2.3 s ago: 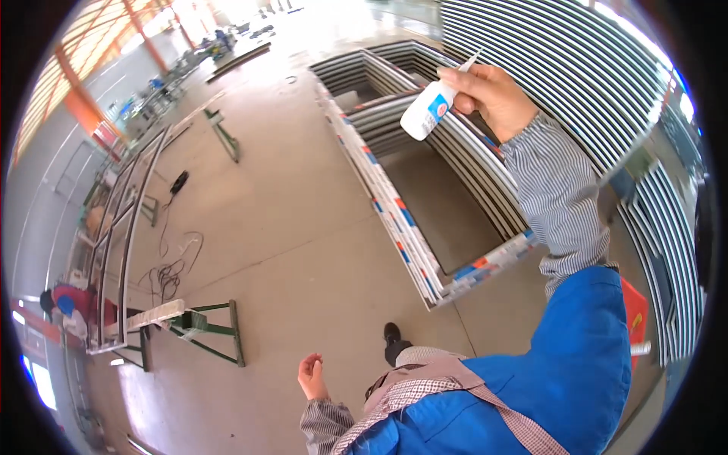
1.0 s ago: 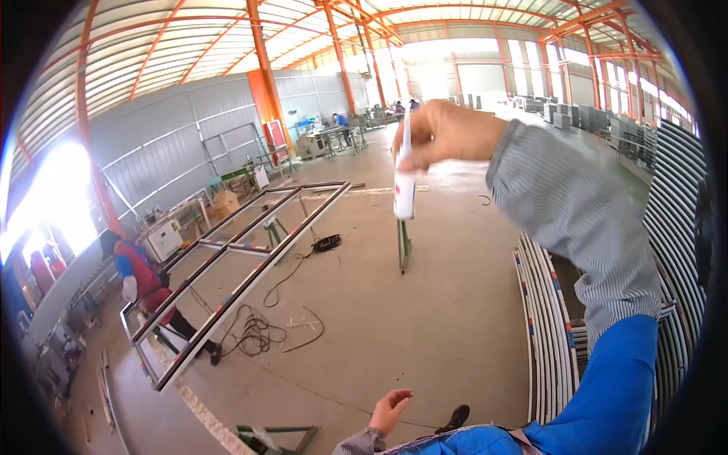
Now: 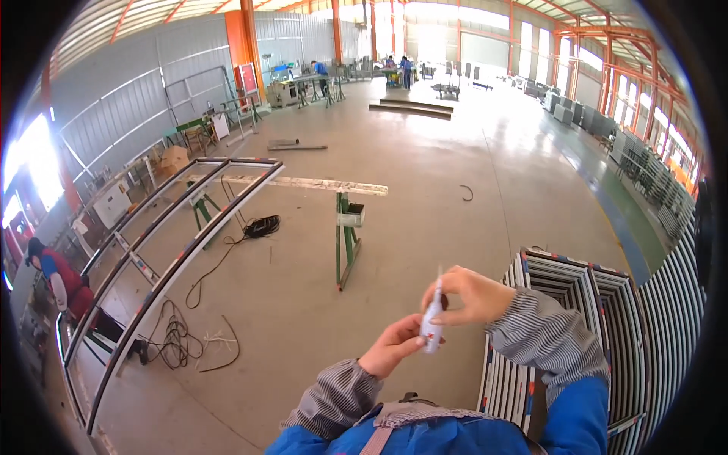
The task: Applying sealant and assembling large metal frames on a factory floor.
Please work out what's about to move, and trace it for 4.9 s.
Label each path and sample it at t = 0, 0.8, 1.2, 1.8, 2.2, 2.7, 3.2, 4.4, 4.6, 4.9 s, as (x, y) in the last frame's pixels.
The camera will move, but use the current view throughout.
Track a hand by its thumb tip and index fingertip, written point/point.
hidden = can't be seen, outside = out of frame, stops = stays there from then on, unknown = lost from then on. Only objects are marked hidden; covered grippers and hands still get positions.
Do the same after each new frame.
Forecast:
small white glue bottle with long nozzle: (432, 322) (374, 208) (304, 200) (210, 212) (179, 241) (167, 268) stops
left hand: (424, 339)/(435, 324) (383, 216)/(373, 213) (303, 240)/(298, 239) (210, 248)/(208, 249) (180, 272)/(180, 273) (179, 279)/(179, 281) (178, 281)/(178, 283) (175, 282)/(176, 284) (171, 284)/(171, 288) (164, 286)/(162, 291)
right hand: (436, 325)/(429, 309) (379, 208)/(368, 210) (307, 199)/(303, 203) (214, 211)/(211, 212) (180, 240)/(179, 241) (168, 266)/(166, 267) stops

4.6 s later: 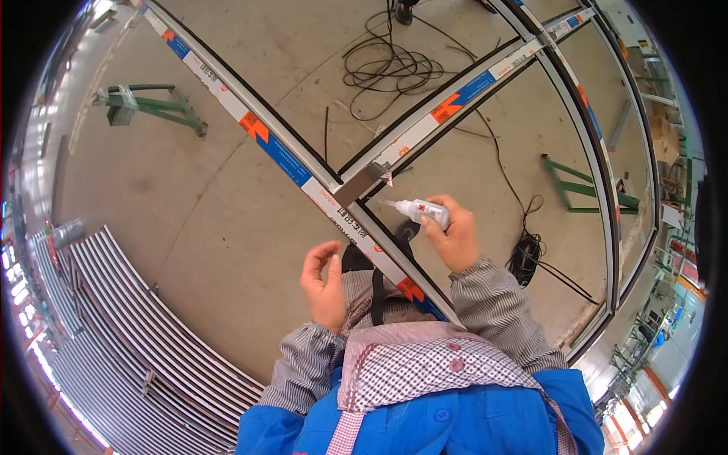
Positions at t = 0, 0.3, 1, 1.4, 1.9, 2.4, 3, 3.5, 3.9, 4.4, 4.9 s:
small white glue bottle with long nozzle: (423, 212) (419, 213) (435, 206) (563, 124) (552, 84) (554, 85) (582, 193) (584, 245) (569, 334) (513, 416) (518, 410)
left hand: (335, 257)/(334, 245) (332, 236)/(323, 219) (332, 220)/(317, 200) (357, 204)/(330, 179) (356, 201)/(330, 174) (395, 196)/(376, 165) (527, 97)/(518, 84) (517, 87)/(508, 72) (515, 74)/(506, 63) (485, 283)/(496, 274) (450, 291)/(452, 281)
right hand: (425, 219)/(429, 205) (422, 220)/(426, 207) (438, 211)/(440, 199) (563, 128)/(567, 126) (550, 87)/(558, 84) (551, 87)/(559, 84) (583, 198)/(584, 194) (586, 251)/(586, 246) (568, 340)/(568, 334) (510, 419)/(511, 417) (517, 411)/(517, 413)

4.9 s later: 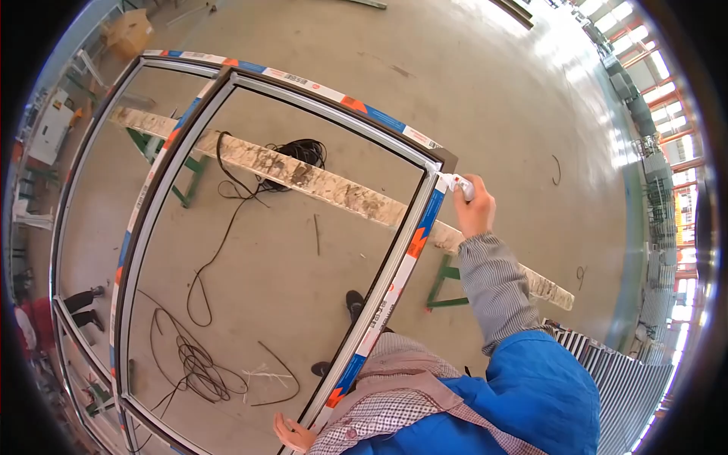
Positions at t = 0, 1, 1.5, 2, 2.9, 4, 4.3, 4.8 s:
small white glue bottle with long nozzle: (457, 184) (458, 169) (291, 80) (254, 75) (471, 79) (611, 366) (623, 321) (635, 243)
left hand: (288, 420)/(281, 416) (289, 419)/(279, 415) (294, 412)/(284, 410) (295, 416)/(285, 418) (291, 410)/(281, 410) (539, 278)/(541, 269) (537, 270)/(534, 263) (542, 280)/(540, 274)
right hand: (459, 187)/(466, 179) (458, 171)/(464, 163) (296, 80)/(300, 72) (254, 78)/(255, 70) (474, 83)/(470, 79) (609, 371)/(608, 366) (624, 325)/(622, 322) (634, 247)/(632, 243)

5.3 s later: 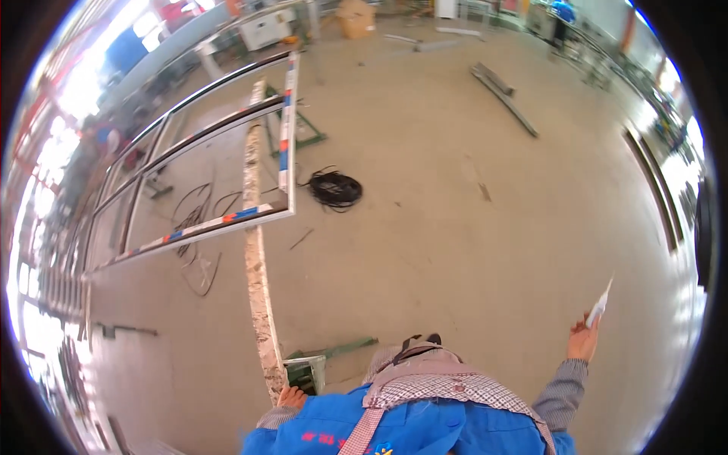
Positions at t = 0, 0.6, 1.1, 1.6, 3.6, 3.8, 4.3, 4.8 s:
small white glue bottle with long nozzle: (596, 311) (480, 90) (382, 34) (313, 50) (292, 88) stops
left hand: (302, 397)/(302, 390) (343, 176)/(340, 167) (309, 120)/(303, 116) (296, 110)/(289, 110) (337, 94)/(333, 98) (337, 93)/(333, 98) (334, 92)/(330, 98) (313, 82)/(309, 89)
right hand: (597, 319)/(593, 311) (483, 91)/(478, 92) (386, 33)/(383, 36) (316, 47)/(313, 51) (294, 87)/(289, 88) (293, 87)/(288, 88) (294, 87)/(289, 89) (289, 81)/(289, 86)

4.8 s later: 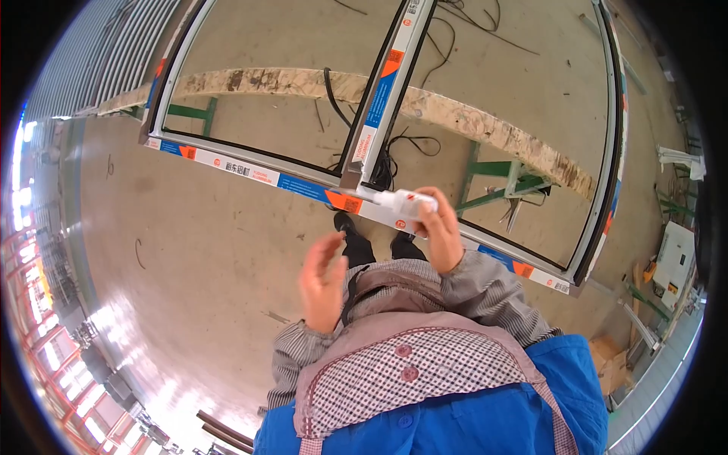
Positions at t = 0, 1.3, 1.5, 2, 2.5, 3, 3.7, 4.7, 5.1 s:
small white glue bottle with long nozzle: (406, 204) (327, 240) (327, 238) (360, 239) (521, 226) (563, 262) (563, 260) (530, 209) (324, 218)
left hand: (339, 260)/(329, 238) (330, 241)/(330, 227) (330, 239)/(329, 224) (367, 244)/(363, 225) (524, 241)/(521, 226) (556, 265)/(560, 256) (556, 260)/(562, 255) (525, 221)/(533, 203) (338, 228)/(325, 209)
right hand: (421, 206)/(414, 197) (378, 179)/(384, 178) (377, 179)/(385, 179) (425, 212)/(423, 199) (516, 280)/(526, 265) (489, 308)/(493, 299) (494, 306)/(494, 301) (517, 293)/(521, 285) (441, 204)/(444, 192)

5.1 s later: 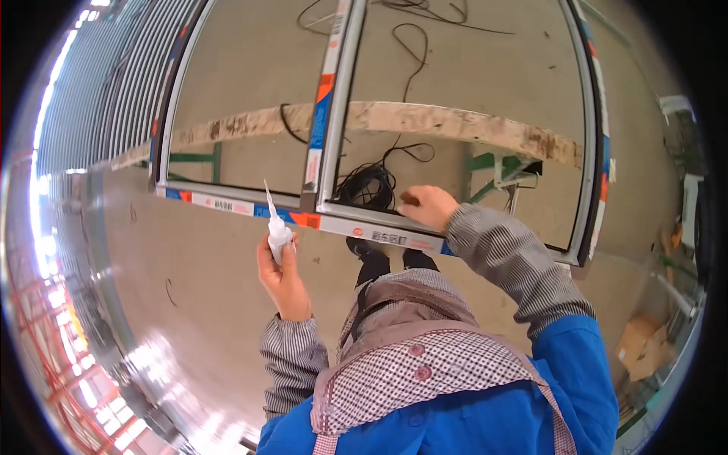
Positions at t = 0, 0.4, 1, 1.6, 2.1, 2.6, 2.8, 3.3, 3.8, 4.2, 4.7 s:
small white glue bottle with long nozzle: (279, 237) (277, 257) (283, 251) (286, 247) (287, 239) (287, 241) (287, 242) (287, 252) (325, 241) (510, 296) (622, 320)
left hand: (290, 243)/(281, 229) (281, 264)/(277, 252) (285, 257)/(281, 245) (288, 254)/(284, 241) (289, 245)/(287, 233) (290, 246)/(287, 235) (289, 247)/(287, 235) (290, 257)/(287, 244) (326, 257)/(320, 238) (507, 308)/(511, 288) (619, 329)/(623, 316)
right hand: (404, 206)/(407, 194) (342, 191)/(351, 191) (344, 194)/(353, 193) (345, 197)/(352, 192) (344, 196)/(353, 194) (346, 191)/(354, 189) (345, 191)/(353, 190) (345, 195)/(356, 192) (510, 228)/(511, 223) (547, 349)/(546, 342) (612, 367)/(613, 361)

